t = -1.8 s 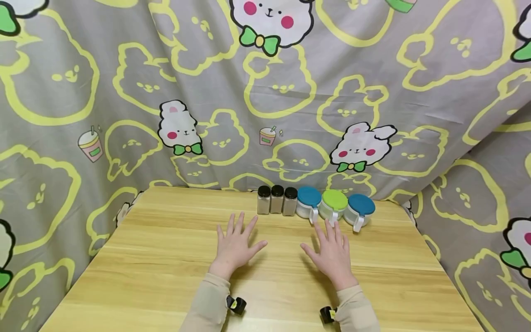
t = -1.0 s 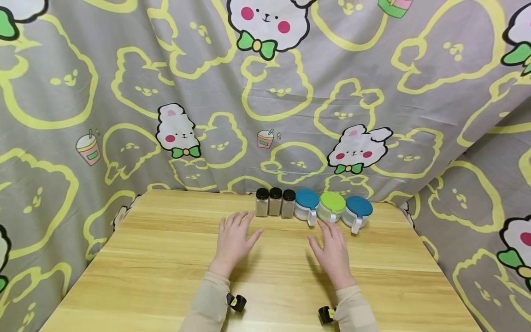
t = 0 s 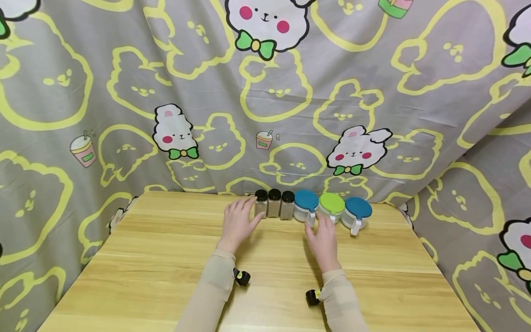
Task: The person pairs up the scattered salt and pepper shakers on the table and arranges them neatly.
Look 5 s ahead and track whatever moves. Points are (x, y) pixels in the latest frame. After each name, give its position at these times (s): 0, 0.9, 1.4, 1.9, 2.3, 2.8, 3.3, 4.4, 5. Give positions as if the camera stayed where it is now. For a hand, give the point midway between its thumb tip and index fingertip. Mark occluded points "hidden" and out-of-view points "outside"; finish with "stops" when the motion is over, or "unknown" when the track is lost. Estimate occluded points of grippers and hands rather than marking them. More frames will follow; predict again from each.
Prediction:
glass shaker with black cap: (261, 203) (261, 203) (261, 203) (261, 202) (261, 204) (260, 205) (258, 208) (250, 215) (246, 217)
seasoning jar with blue lid: (306, 207) (306, 207) (306, 207) (306, 206) (306, 206) (306, 208) (307, 213) (306, 221) (304, 224)
left hand: (259, 206) (262, 198) (262, 199) (263, 199) (262, 200) (261, 201) (259, 203) (251, 210) (245, 213)
right hand: (312, 219) (312, 218) (313, 217) (313, 216) (314, 217) (315, 220) (318, 224) (321, 230) (322, 233)

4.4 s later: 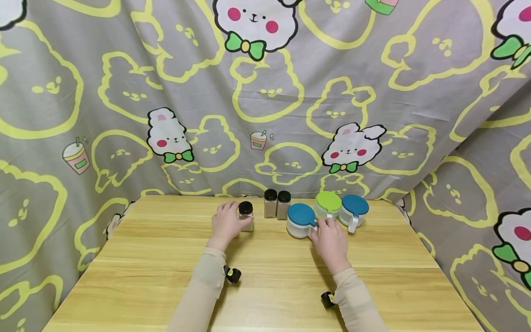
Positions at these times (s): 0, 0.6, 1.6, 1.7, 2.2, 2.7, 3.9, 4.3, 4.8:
glass shaker with black cap: (246, 216) (241, 218) (230, 222) (229, 222) (224, 223) (219, 224) (203, 224) (196, 224) (189, 225)
seasoning jar with blue lid: (301, 220) (300, 223) (290, 226) (288, 226) (281, 227) (275, 228) (257, 228) (251, 228) (242, 228)
left hand: (247, 211) (241, 213) (230, 217) (229, 218) (224, 219) (219, 219) (202, 219) (195, 219) (186, 219)
right hand: (317, 229) (318, 232) (310, 230) (308, 230) (301, 230) (294, 229) (277, 227) (270, 228) (261, 228)

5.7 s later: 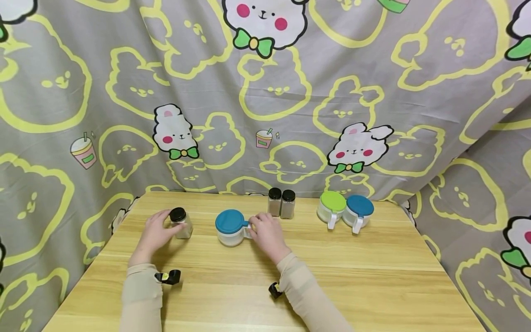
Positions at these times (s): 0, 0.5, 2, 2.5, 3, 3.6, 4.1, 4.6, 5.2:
glass shaker with black cap: (180, 222) (173, 223) (168, 223) (167, 223) stops
seasoning jar with blue lid: (231, 228) (220, 229) (198, 230) (193, 230) (191, 231) (187, 231) stops
left hand: (175, 218) (169, 219) (162, 218) (162, 219) (161, 221) (161, 222) (159, 221) stops
right hand: (248, 227) (238, 228) (217, 229) (213, 229) (212, 230) stops

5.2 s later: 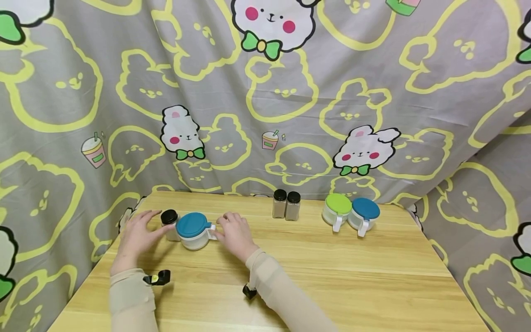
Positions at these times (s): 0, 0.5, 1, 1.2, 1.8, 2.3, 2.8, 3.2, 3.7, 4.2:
left hand: (163, 218) (163, 213) (170, 210) (175, 210) (193, 211) (211, 213) (228, 215) (241, 219) (254, 223) (267, 220)
right hand: (214, 229) (223, 230) (235, 230) (241, 229) (262, 230) (275, 227) (284, 224) (291, 221) (302, 217) (315, 214)

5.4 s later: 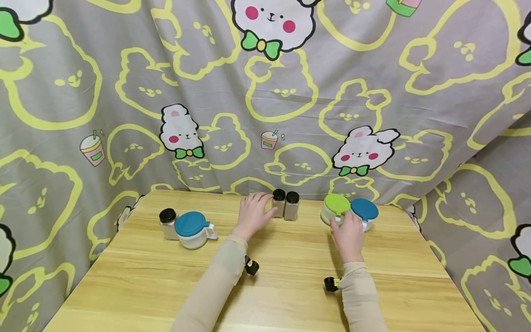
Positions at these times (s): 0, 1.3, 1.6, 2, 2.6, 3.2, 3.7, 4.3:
glass shaker with black cap: (279, 203) (278, 202) (278, 202) (276, 205) (274, 209) (272, 213) (271, 216) (270, 218)
seasoning jar with green lid: (336, 208) (336, 208) (336, 208) (335, 209) (333, 211) (330, 214) (328, 217) (325, 221)
left hand: (275, 202) (279, 198) (278, 199) (276, 201) (274, 206) (272, 210) (270, 212) (269, 215)

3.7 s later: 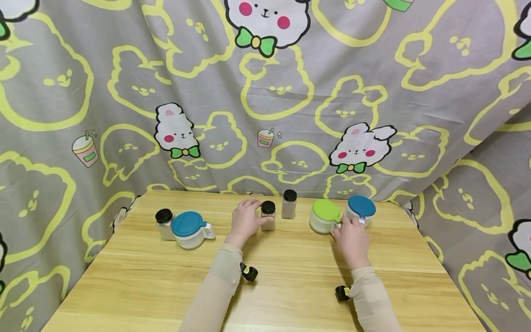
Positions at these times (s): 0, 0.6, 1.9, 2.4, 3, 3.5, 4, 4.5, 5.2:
glass shaker with black cap: (268, 215) (267, 217) (265, 220) (264, 222) (258, 222) (253, 223) (249, 224) stops
seasoning jar with green lid: (325, 216) (322, 219) (310, 227) (305, 228) (297, 229) (289, 231) (286, 232) (284, 232) (277, 229)
left hand: (267, 211) (266, 214) (265, 216) (264, 218) (257, 219) (252, 220) (247, 220) stops
right hand: (340, 225) (340, 225) (331, 226) (325, 227) (317, 228) (310, 229) (305, 231) (301, 233) (292, 229)

